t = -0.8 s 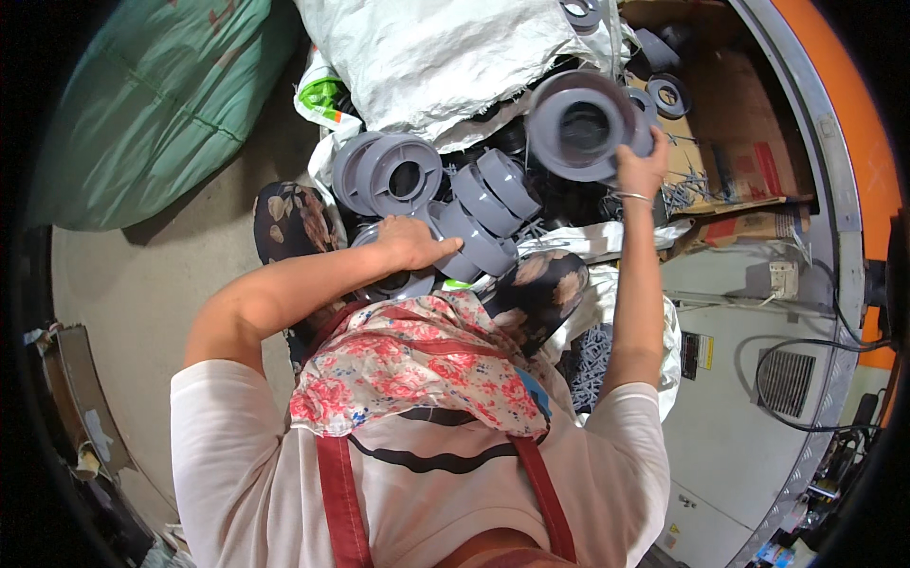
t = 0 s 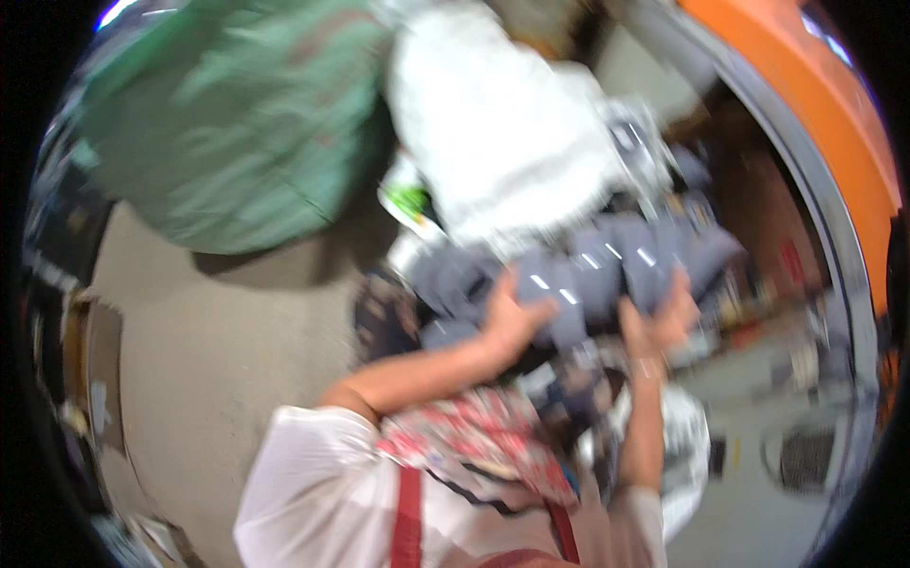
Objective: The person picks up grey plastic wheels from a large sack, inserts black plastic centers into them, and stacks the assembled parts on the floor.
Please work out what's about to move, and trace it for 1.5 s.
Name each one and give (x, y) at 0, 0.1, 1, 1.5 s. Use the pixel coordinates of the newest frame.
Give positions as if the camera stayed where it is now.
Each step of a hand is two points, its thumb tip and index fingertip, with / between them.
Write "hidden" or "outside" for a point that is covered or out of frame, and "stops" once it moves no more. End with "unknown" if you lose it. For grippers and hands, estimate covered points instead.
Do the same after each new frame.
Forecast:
stack of grey plastic wheels: (611, 277) (650, 250) hidden hidden
left hand: (551, 305)/(529, 268) (556, 281)/(519, 221) (259, 118)/(245, 102) (419, 288)/(400, 272)
right hand: (633, 303)/(679, 272) (668, 299)/(731, 290) (459, 179)/(472, 166) (516, 319)/(543, 311)

